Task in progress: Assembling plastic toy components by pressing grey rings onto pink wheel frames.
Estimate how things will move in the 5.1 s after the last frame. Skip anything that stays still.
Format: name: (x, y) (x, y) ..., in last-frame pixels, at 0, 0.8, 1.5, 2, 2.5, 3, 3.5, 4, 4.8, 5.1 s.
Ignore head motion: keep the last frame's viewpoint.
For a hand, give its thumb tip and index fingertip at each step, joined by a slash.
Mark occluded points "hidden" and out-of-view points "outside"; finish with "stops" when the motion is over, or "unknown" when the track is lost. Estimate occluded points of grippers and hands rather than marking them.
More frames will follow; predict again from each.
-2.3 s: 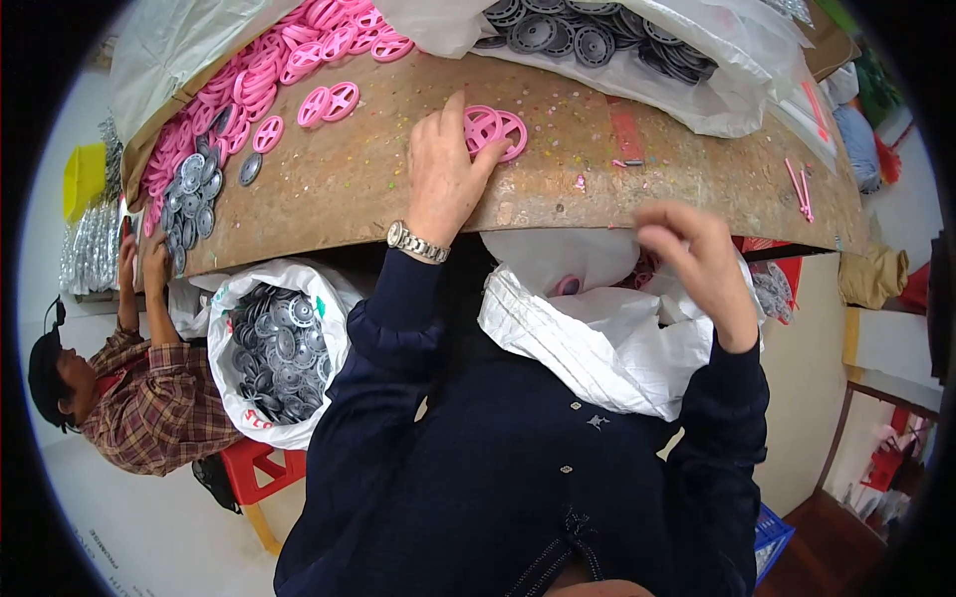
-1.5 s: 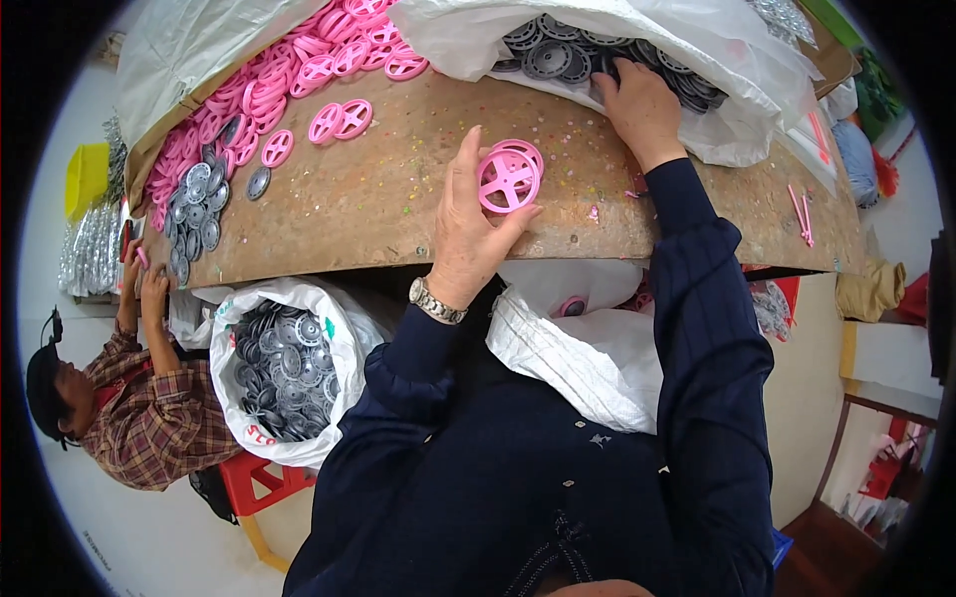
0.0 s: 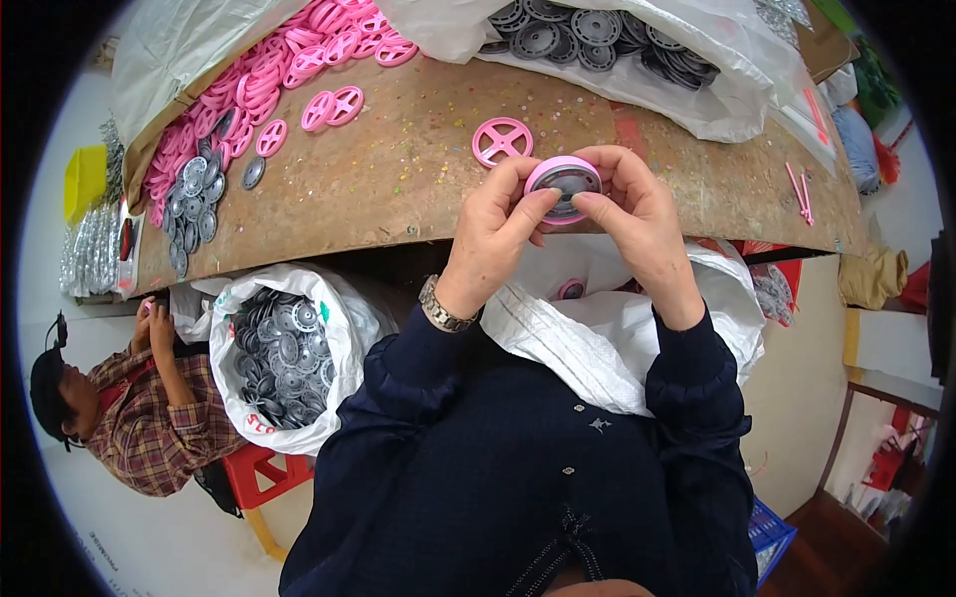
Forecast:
pink wheel frame: (563, 188) (575, 195) (635, 289) hidden hidden hidden hidden hidden hidden hidden
pink wheel frame: (502, 143) (502, 143) (502, 143) (510, 146) (520, 149) (519, 155) (518, 153) (550, 185) (568, 183) (573, 197)
grey plastic disc: (565, 193) (573, 204) (635, 295) hidden hidden hidden hidden hidden hidden hidden
grey plastic disc: hidden hidden hidden hidden hidden (594, 57) (595, 87) (555, 169) (568, 193) (572, 209)
left hand: (548, 195)/(551, 169) (568, 218)/(571, 180) (542, 189)/(519, 118) (533, 172)/(496, 107) (537, 180)/(499, 102) (537, 184)/(500, 103) (539, 180)/(487, 90) (563, 209)/(548, 111) (550, 190)/(558, 174) (553, 197)/(563, 186)
right hand: (580, 194)/(575, 161) (585, 205)/(584, 189) (666, 290)/(663, 257) (631, 68)/(641, 53) (592, 34)/(616, 34) (581, 59)/(605, 37) (606, 80)/(611, 81) (566, 160)/(579, 154) (580, 194)/(575, 172) (581, 204)/(578, 189)

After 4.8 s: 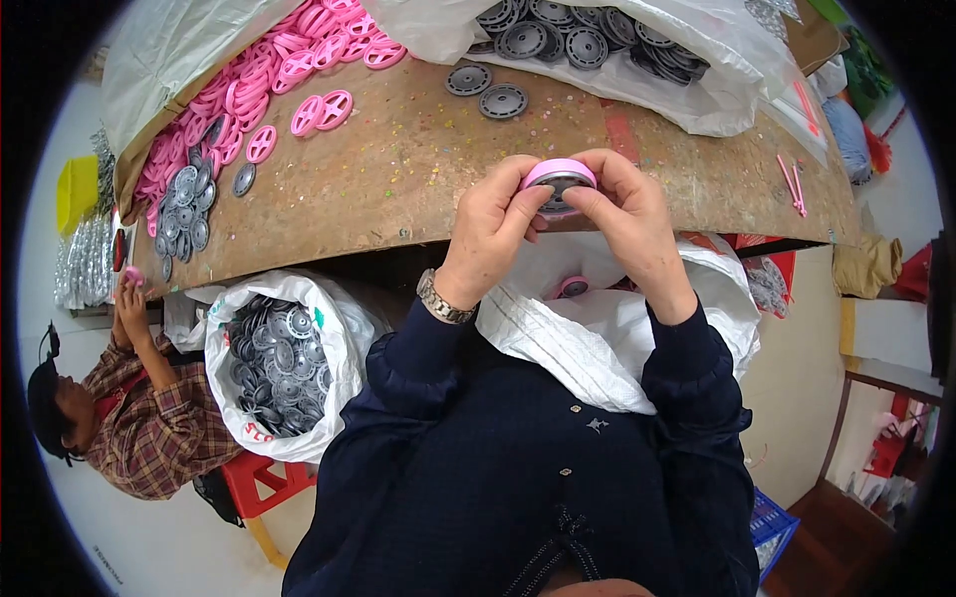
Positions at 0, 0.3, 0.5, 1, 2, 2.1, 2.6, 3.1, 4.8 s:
pink wheel frame: (559, 182) (564, 197) (567, 191) (594, 218) hidden hidden hidden hidden hidden
grey plastic disc: (559, 193) (564, 208) (565, 198) (591, 226) hidden hidden hidden hidden hidden
grey plastic disc: (503, 101) (503, 101) (503, 101) (503, 101) (525, 129) (541, 145) (530, 152) (557, 159) (534, 196)
pink wheel frame: (333, 109) (333, 109) (333, 109) (333, 109) (333, 109) (333, 109) (333, 109) (440, 146) (533, 185)
pink wheel frame: (306, 116) (306, 116) (306, 116) (306, 116) (306, 116) (306, 116) (366, 140) (439, 176) (447, 181)
left hand: (541, 190)/(549, 174) (544, 197)/(553, 186) (557, 207)/(559, 181) (584, 241)/(585, 207) (514, 146)/(512, 136) (519, 159)/(517, 148) (349, 107)/(320, 84) (446, 164)/(440, 123) (517, 183)/(519, 170)
right hand: (571, 193)/(565, 171) (572, 203)/(569, 188) (577, 192)/(573, 180) (595, 223)/(593, 212) (578, 150)/(583, 133) (548, 136)/(564, 114) (524, 154)/(542, 123) (552, 156)/(574, 136) (548, 191)/(545, 174)

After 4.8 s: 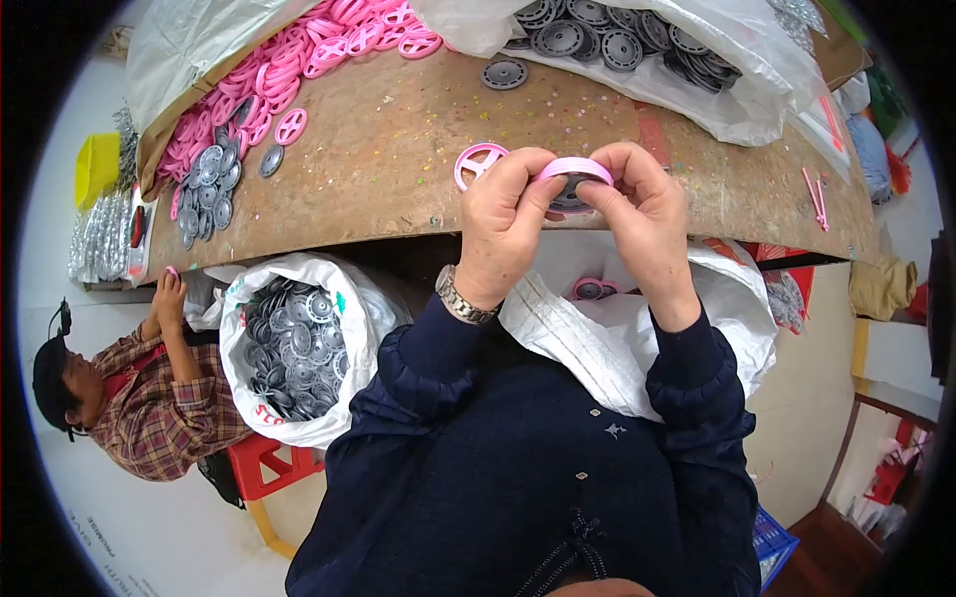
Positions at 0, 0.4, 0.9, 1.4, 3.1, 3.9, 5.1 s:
grey plastic disc: (571, 191) (578, 186) (594, 211) (652, 321) hidden hidden hidden
grey plastic disc: (503, 73) (503, 73) (503, 73) (503, 73) (543, 175) (561, 215) (568, 234)
pink wheel frame: (572, 179) (579, 182) (596, 204) (651, 314) hidden hidden hidden
pink wheel frame: (481, 169) (481, 169) (481, 169) (491, 172) (527, 200) (560, 209) (569, 227)
left hand: (554, 177)/(557, 165) (571, 199)/(567, 151) (576, 227)/(582, 175) (519, 194)/(480, 128) (545, 220)/(502, 128) (543, 219)/(545, 176) (555, 235)/(557, 210)
right hand: (584, 187)/(582, 170) (593, 183)/(593, 164) (602, 215)/(602, 187) (675, 310)/(675, 286) (556, 174)/(563, 172) (576, 215)/(574, 185) (589, 241)/(583, 216)

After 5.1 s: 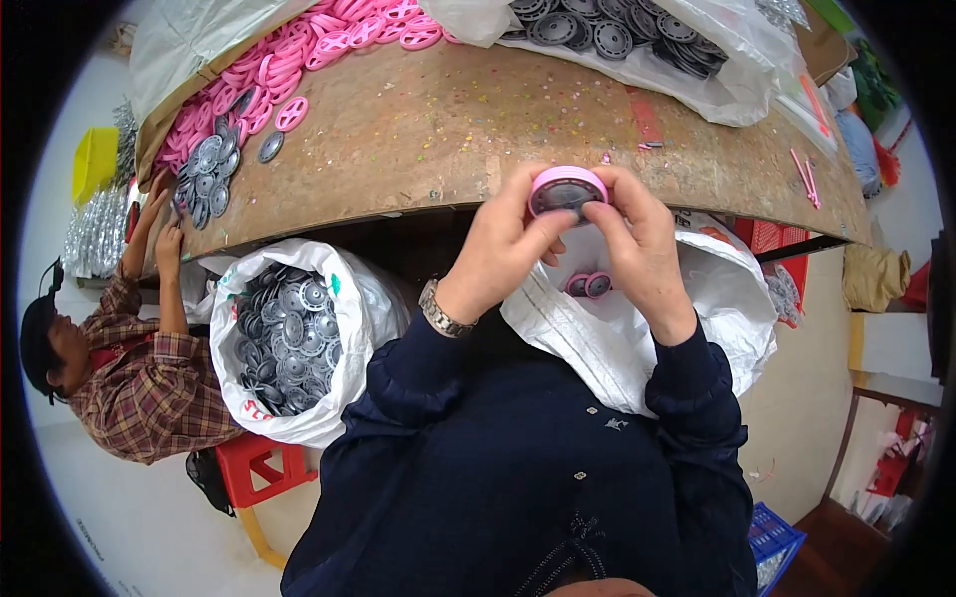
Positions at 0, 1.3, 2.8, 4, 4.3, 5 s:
bunch of pink wheel frames: hidden (375, 29) (430, 96) (425, 110) stops
pink wheel frame: hidden hidden hidden (410, 39) (403, 50) (381, 32)
left hand: (553, 203)/(555, 180) (342, 36)/(301, 30) outside (417, 49)/(392, 28) (405, 56)/(389, 47) (371, 24)/(378, 27)
right hand: (588, 208)/(580, 185) (610, 293)/(608, 273) (587, 292)/(586, 273) (587, 302)/(587, 288) (590, 299)/(589, 286) (599, 290)/(590, 271)

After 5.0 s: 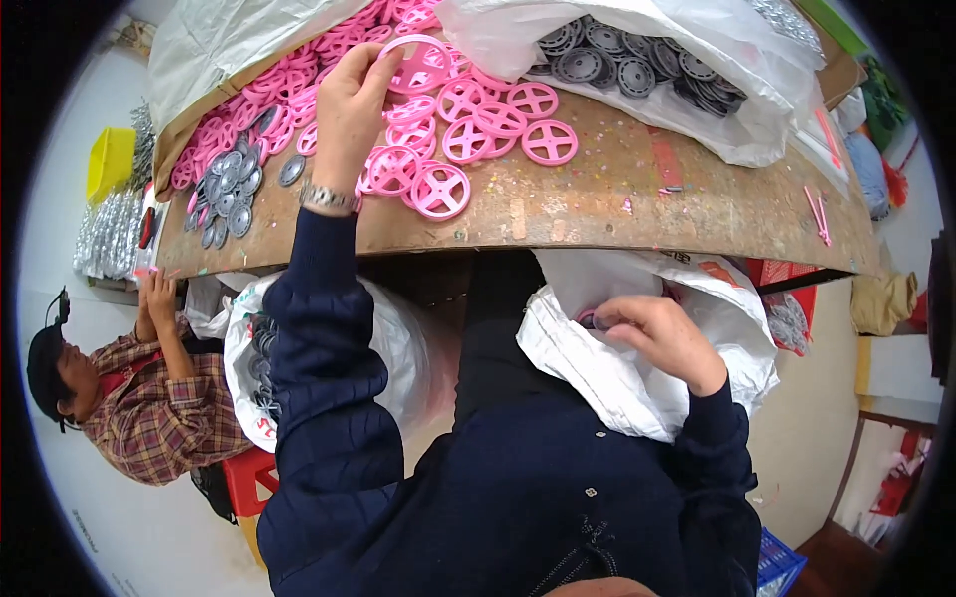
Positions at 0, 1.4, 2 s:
pink wheel frame: (415, 64) (539, 178) (560, 192)
grey plastic disc: hidden (627, 109) (600, 190)
left hand: (406, 55)/(411, 58) (525, 179)/(530, 171) (547, 196)/(552, 186)
right hand: (616, 331)/(608, 312) (643, 116)/(648, 106) (622, 190)/(626, 183)

